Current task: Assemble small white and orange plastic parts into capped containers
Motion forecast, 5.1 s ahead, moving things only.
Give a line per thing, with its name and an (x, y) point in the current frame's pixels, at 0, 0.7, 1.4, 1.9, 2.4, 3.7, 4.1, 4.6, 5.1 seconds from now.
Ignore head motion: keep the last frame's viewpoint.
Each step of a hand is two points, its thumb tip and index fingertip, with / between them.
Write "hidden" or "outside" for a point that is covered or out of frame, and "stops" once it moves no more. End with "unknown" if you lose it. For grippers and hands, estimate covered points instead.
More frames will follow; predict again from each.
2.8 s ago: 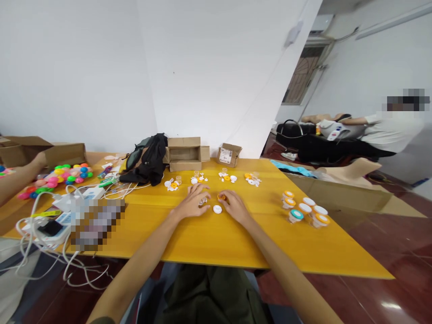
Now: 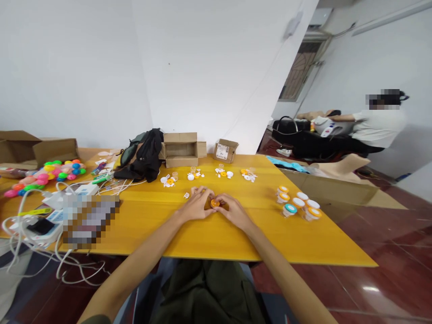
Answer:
white round cap: (215, 207) (214, 206) (216, 200) (218, 201) (218, 201) (218, 199) (219, 198) (218, 200) (215, 203)
left hand: (215, 210)/(214, 201) (214, 210)/(214, 202) (215, 202)/(214, 201) stops
right hand: (214, 206)/(213, 206) (216, 208)/(212, 207) (217, 202)/(215, 197) (217, 203)/(218, 197) (217, 202)/(219, 198) (219, 201)/(218, 199) (218, 201)/(219, 198) (219, 199)/(217, 197) (217, 199)/(213, 197)

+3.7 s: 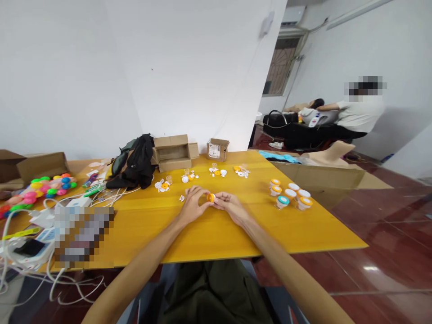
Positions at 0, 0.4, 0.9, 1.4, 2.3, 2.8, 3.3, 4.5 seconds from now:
white round cap: (213, 200) (213, 198) (212, 201) (210, 204) (208, 208) (208, 207) hidden (208, 208)
small white plastic stem: hidden hidden hidden hidden (192, 202) (192, 202) (189, 202) (195, 193)
left hand: (212, 202)/(211, 197) (212, 202)/(211, 197) (211, 203)/(214, 197) (211, 205)/(214, 200) (191, 194)/(196, 188) (190, 194)/(191, 191) (189, 204)/(186, 201) (198, 193)/(196, 194)
right hand: (213, 201)/(213, 199) (213, 201)/(214, 199) (213, 200)/(212, 197) (212, 199)/(208, 198) (208, 205)/(207, 197) (204, 207)/(203, 199) (195, 200)/(193, 201) (198, 190)/(200, 190)

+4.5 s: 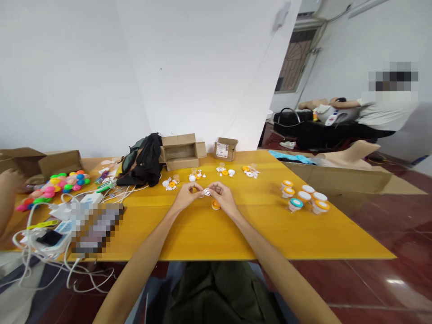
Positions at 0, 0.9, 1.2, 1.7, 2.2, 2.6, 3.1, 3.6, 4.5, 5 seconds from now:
small white plastic stem: (202, 192) (204, 190) (204, 190) (202, 188) (203, 189) (204, 189) (205, 190) (205, 189) (208, 186) (208, 186)
left hand: (205, 192)/(203, 193) (207, 190)/(202, 189) (206, 189)/(204, 187) (204, 187)/(203, 186) (208, 190)/(205, 189) (208, 190)/(205, 189) (208, 190)/(205, 190) (209, 191)/(205, 190) (191, 198)/(189, 199) (190, 208)/(190, 200)

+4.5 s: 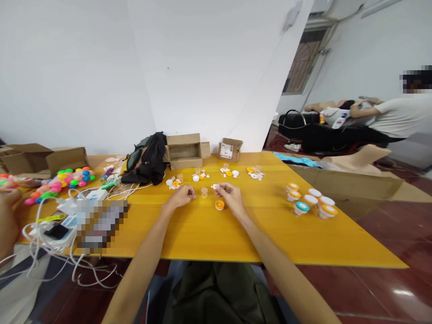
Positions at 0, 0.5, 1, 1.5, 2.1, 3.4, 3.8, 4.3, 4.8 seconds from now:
small white square plastic piece: hidden (190, 199) (199, 193) (206, 190) stops
left hand: (195, 198)/(193, 199) (193, 207)/(194, 200) (200, 194)/(201, 196) (211, 193)/(210, 189) (213, 195)/(212, 191) (211, 194)/(205, 191) (213, 194)/(207, 191) (212, 191)/(208, 190) (212, 191)/(208, 190)
right hand: (214, 187)/(215, 188) (215, 186)/(214, 185) (212, 189)/(210, 188) (209, 191)/(206, 192) stops

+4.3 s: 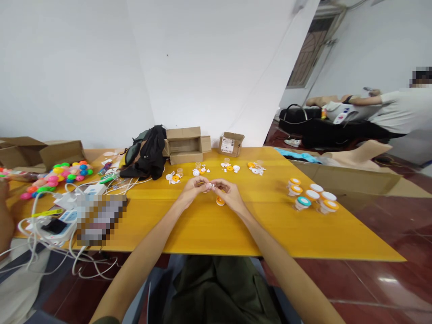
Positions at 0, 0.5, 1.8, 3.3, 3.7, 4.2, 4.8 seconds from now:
white perforated plastic part: (210, 185) (210, 186) (210, 185) (211, 184) (215, 186) (224, 181) (218, 190)
small white square plastic piece: (208, 185) (208, 186) (208, 185) (209, 184) (213, 186) (222, 181) hidden
left hand: (212, 186)/(208, 185) (212, 186)/(208, 185) (214, 186)/(208, 185) (214, 187)/(211, 183) (215, 188)/(210, 183) (223, 206)/(223, 196) (217, 199)/(216, 191)
right hand: (210, 188)/(208, 186) (210, 187)/(209, 186) (210, 187)/(208, 186) (213, 185)/(211, 185) (211, 188)/(209, 185) (220, 182)/(218, 181) (215, 190)/(214, 191)

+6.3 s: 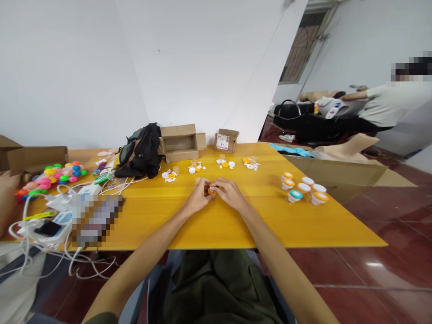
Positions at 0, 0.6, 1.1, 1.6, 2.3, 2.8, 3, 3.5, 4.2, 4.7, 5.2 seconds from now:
white round cap: hidden hidden (213, 191) (215, 185) (217, 187) (216, 185) (218, 182) (217, 182) stops
orange round plastic insert: (211, 191) (211, 192) (212, 189) (213, 185) (215, 187) (214, 184) (216, 181) (216, 181) stops
left hand: (213, 195)/(211, 187) (213, 196)/(212, 188) (214, 192)/(215, 183) (215, 190)/(213, 182) (215, 193)/(215, 184) (209, 189)/(209, 174) (202, 187)/(205, 177) (203, 180)/(200, 177) (208, 182)/(204, 178) stops
right hand: (210, 188)/(208, 192) (209, 187)/(209, 191) (213, 180)/(212, 186) (213, 183)/(212, 184) (211, 178)/(214, 191) (213, 179)/(213, 184) (214, 178)/(215, 180) (211, 183)/(215, 179) (209, 186)/(213, 180) stops

